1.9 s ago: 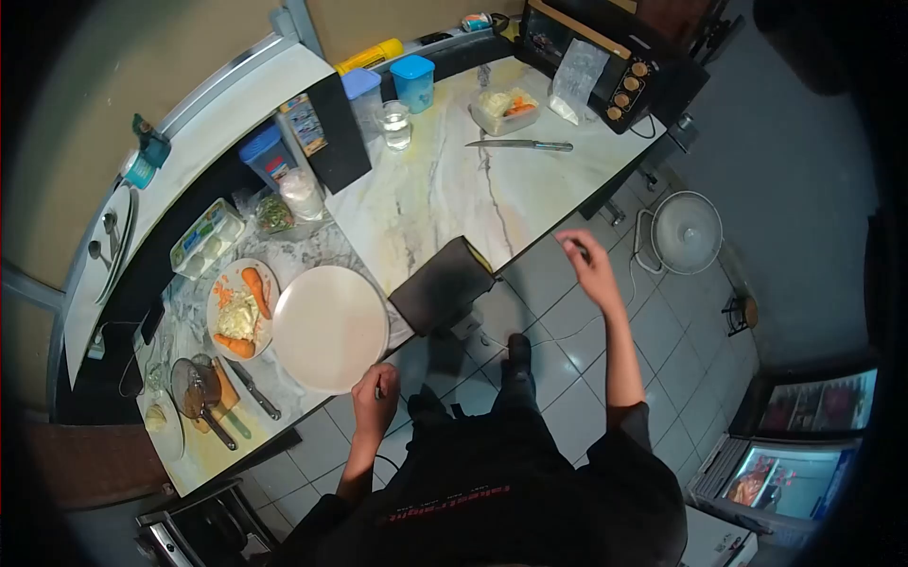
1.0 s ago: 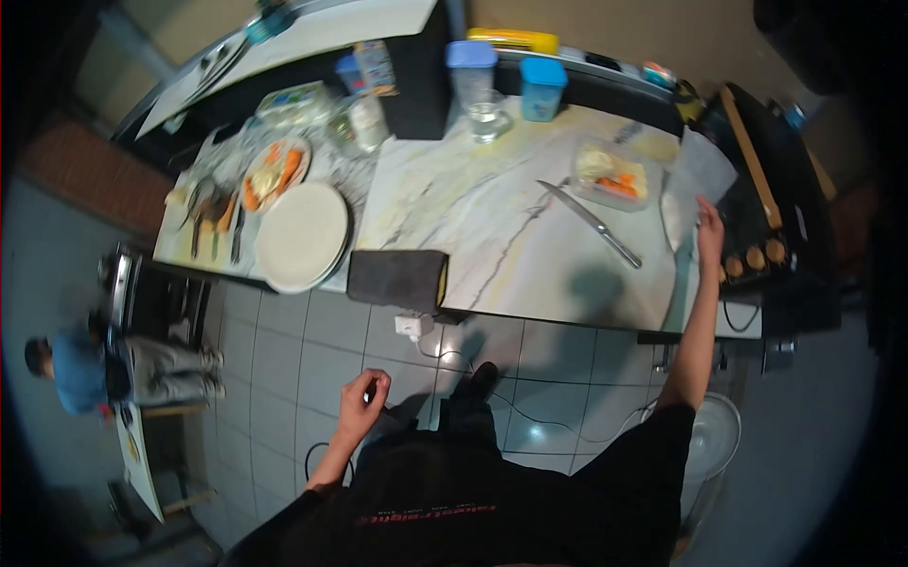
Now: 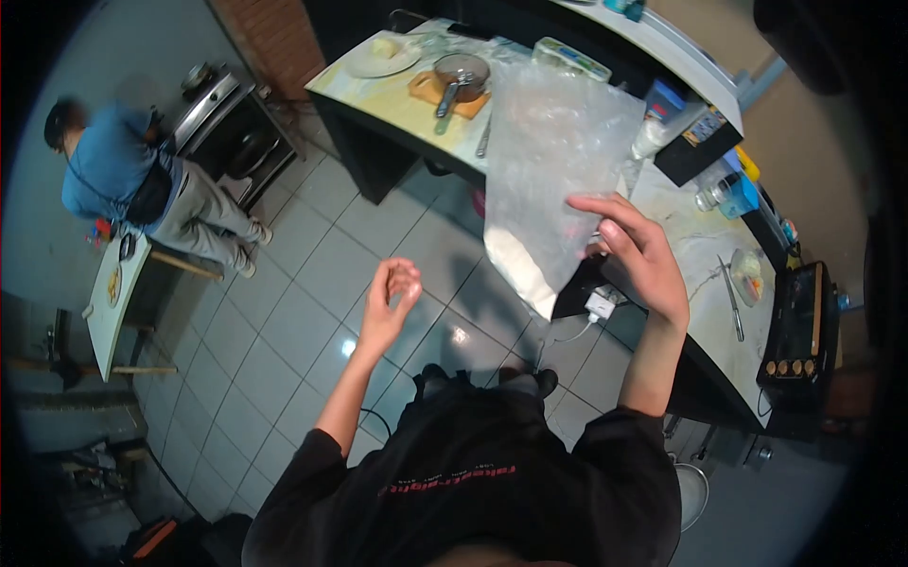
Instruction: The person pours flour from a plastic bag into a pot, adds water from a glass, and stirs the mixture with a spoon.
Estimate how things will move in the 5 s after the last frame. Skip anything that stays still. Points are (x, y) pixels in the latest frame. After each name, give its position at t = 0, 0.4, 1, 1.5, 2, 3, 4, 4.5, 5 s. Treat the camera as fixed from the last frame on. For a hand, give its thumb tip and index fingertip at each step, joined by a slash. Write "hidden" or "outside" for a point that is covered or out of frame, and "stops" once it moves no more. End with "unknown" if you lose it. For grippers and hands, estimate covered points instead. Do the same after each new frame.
clear plastic flour bag: (553, 177) (445, 108) (495, 85) (479, 60) (464, 56) (454, 45) (449, 25) (453, 24) (457, 14)
left hand: (417, 285)/(409, 266) (409, 178)/(396, 137) (488, 110)/(501, 125) (464, 96)/(482, 99) (446, 64)/(467, 76) (442, 40)/(460, 41) (443, 22)/(440, 7) (455, 8)/(458, 7) outside
right hand: (606, 224)/(576, 206) (506, 134)/(475, 130) (530, 54)/(510, 63) (496, 30)/(491, 38) (488, 33)/(482, 39) (482, 19)/(483, 31) (469, 19)/(475, 14) (480, 11)/(480, 7) outside

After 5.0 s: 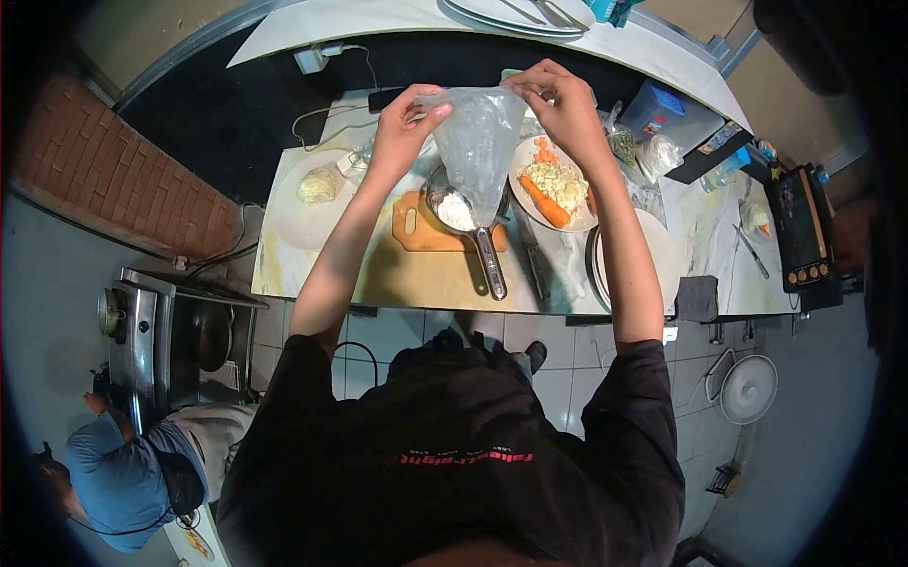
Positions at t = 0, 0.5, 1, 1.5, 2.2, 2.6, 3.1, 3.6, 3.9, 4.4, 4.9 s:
clear plastic flour bag: (477, 145) (479, 135) (471, 140) (474, 144) (466, 144) (470, 151) (468, 155) (460, 152) (476, 151) stops
left hand: (449, 110)/(443, 95) (452, 104)/(443, 81) (447, 107)/(435, 90) (447, 110)/(437, 93) (427, 123)/(417, 122) (422, 126)/(416, 121) (431, 127)/(428, 114) (460, 124)/(442, 98) (480, 155)/(467, 114) (477, 148)/(469, 140) (469, 159)/(462, 146)
right hand: (524, 94)/(509, 82) (525, 81)/(507, 69) (505, 93)/(498, 66) (505, 139)/(499, 136) (512, 110)/(512, 117) (513, 114)/(517, 116) (508, 121)/(501, 112) (483, 130)/(460, 104) (500, 120)/(488, 103) (518, 120)/(493, 91) (515, 133)/(493, 108)

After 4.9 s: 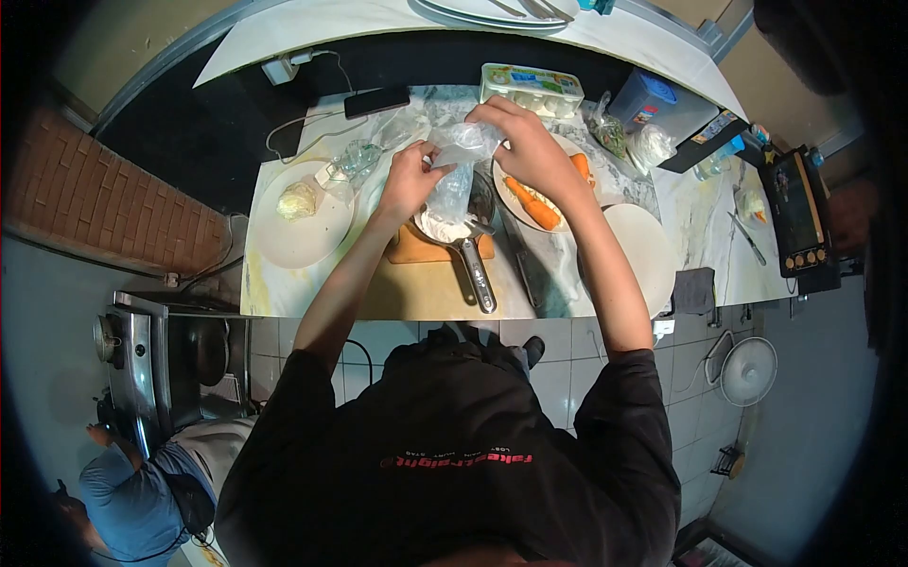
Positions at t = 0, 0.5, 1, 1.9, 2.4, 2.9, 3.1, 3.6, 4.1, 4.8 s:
clear plastic flour bag: (457, 164) (442, 188) (453, 178) (452, 189) (451, 196) (455, 202) (455, 208) (454, 208) (451, 211) (443, 200)
left hand: (449, 169)/(441, 154) (440, 173)/(434, 153) (439, 169)/(440, 152) (445, 177)/(447, 163) (443, 175)/(441, 165) (448, 195)/(450, 184) (426, 200)/(425, 188) (405, 274)/(407, 267) (403, 287)/(407, 283) (401, 293)/(404, 288)
right hand: (495, 142)/(469, 117) (467, 202)/(440, 155) (461, 180)/(459, 158) (465, 180)/(448, 158) (456, 188)/(450, 165) (467, 195)/(450, 181) (468, 197)/(459, 191) (468, 212)/(456, 194) (462, 202)/(451, 191) (443, 183)/(438, 174)

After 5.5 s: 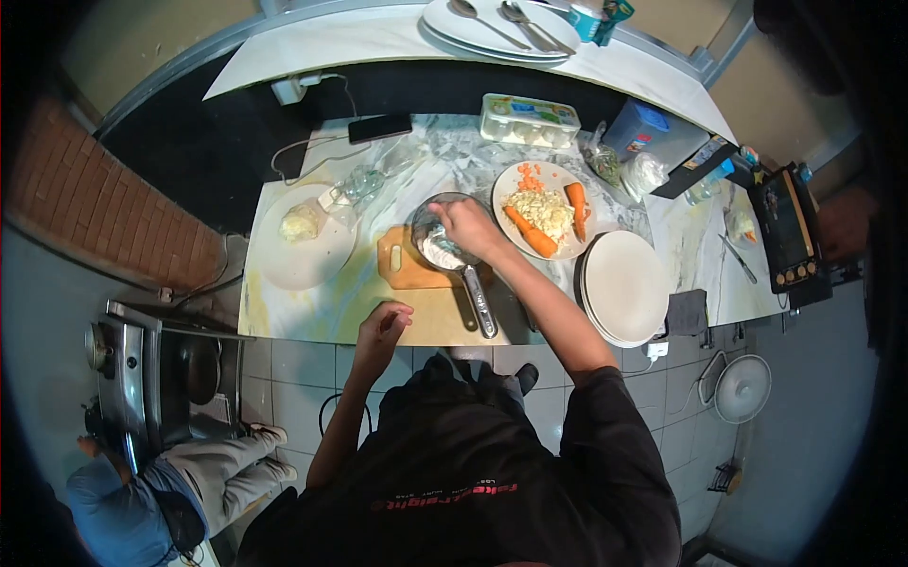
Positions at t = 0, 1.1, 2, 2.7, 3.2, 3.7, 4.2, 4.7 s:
clear plastic flour bag: (438, 231) (616, 286) (651, 210) (633, 216) stops
small pot with handle: (448, 234) (448, 234) (448, 234) (448, 234) (451, 230) (445, 229) (432, 215) (439, 219)
metal spoon: (477, 243) (477, 243) (477, 243) (477, 243) (458, 249) (459, 227) (441, 238) (455, 216)
left hand: (405, 316)/(409, 312) (443, 311)/(446, 308) (467, 295)/(468, 293) (469, 304)/(453, 307) (456, 280)/(448, 275) (420, 277)/(418, 272) (410, 259)/(408, 259) (417, 263)/(414, 265)
right hand: (434, 209)/(442, 216) (628, 286)/(626, 281) (651, 206)/(659, 207) (627, 290)/(618, 294) (478, 266)/(492, 260) (488, 258)/(494, 252) (458, 251)/(458, 239) (478, 234)/(479, 226)

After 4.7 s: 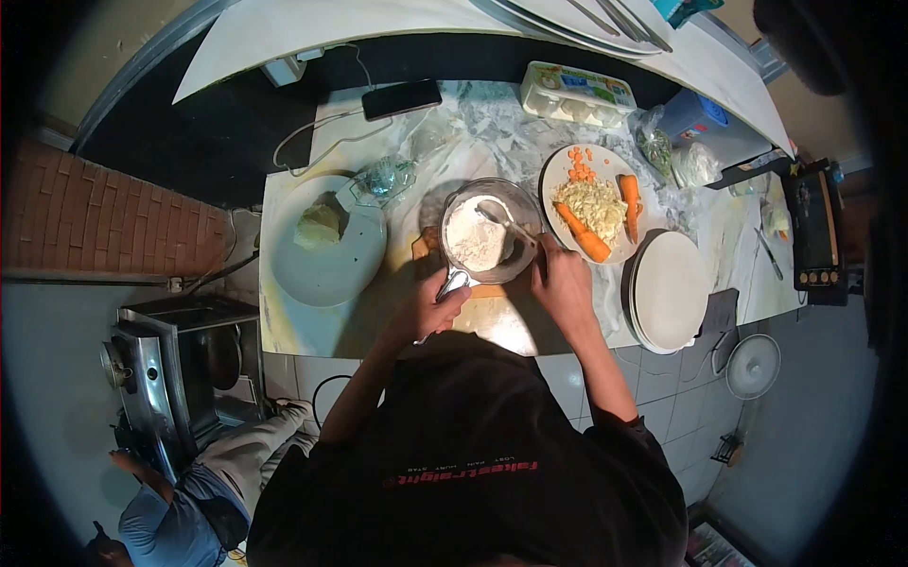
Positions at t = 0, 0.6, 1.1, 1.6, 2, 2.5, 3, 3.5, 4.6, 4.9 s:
metal spoon: (505, 223) (511, 222) (497, 233) (492, 247) (500, 243) (500, 243) (500, 243) (500, 243) (495, 247) (486, 241)
clear drinking glass: (743, 187) (743, 187) (743, 187) (743, 187) (743, 187) (743, 187) (743, 187) (742, 185) (779, 262) (740, 287)
right hand: (540, 260)/(541, 249) (544, 267)/(547, 250) (535, 279)/(537, 259) (545, 255)/(560, 240) (600, 270)/(607, 264) (705, 303)/(697, 315) (747, 265)/(747, 258) (746, 189)/(756, 192) (771, 265)/(787, 253) (728, 295)/(755, 273)

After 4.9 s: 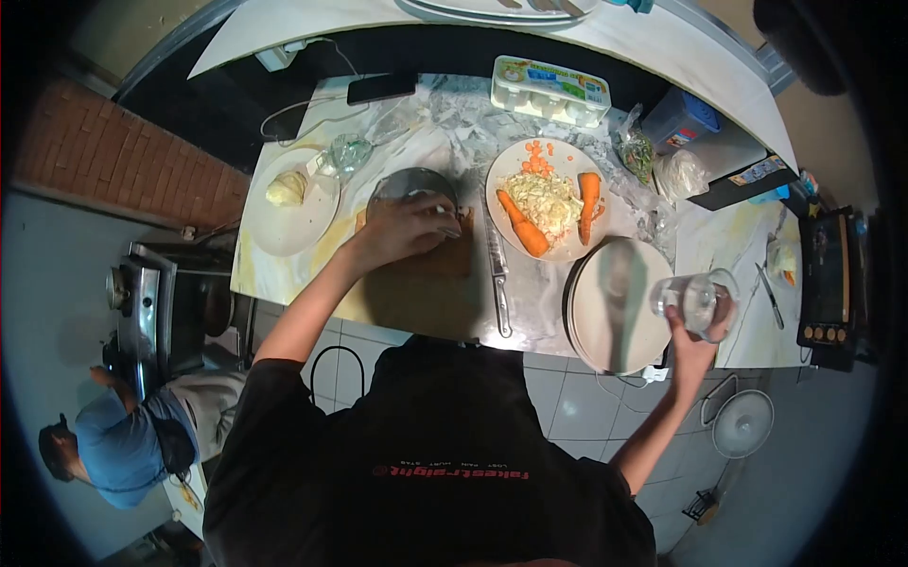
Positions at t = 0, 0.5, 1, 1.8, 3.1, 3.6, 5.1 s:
metal spoon: (418, 218) (408, 209) (399, 202) (395, 216) (392, 211) (400, 211) (399, 202)
clear drinking glass: (694, 303) (573, 281) (499, 233) (450, 199) (427, 189) (425, 206) (452, 164)
left hand: (438, 241)/(457, 224) (448, 241)/(453, 228) (364, 183)/(361, 179) (350, 206)/(344, 203) (349, 205)/(344, 201) (353, 202)/(348, 199) (344, 194)/(341, 193)
right hand: (674, 309)/(718, 289) (530, 294)/(598, 256) (474, 260)/(510, 212) (453, 220)/(459, 164) (443, 212)/(428, 156) (440, 225)/(423, 169) (466, 187)/(456, 133)

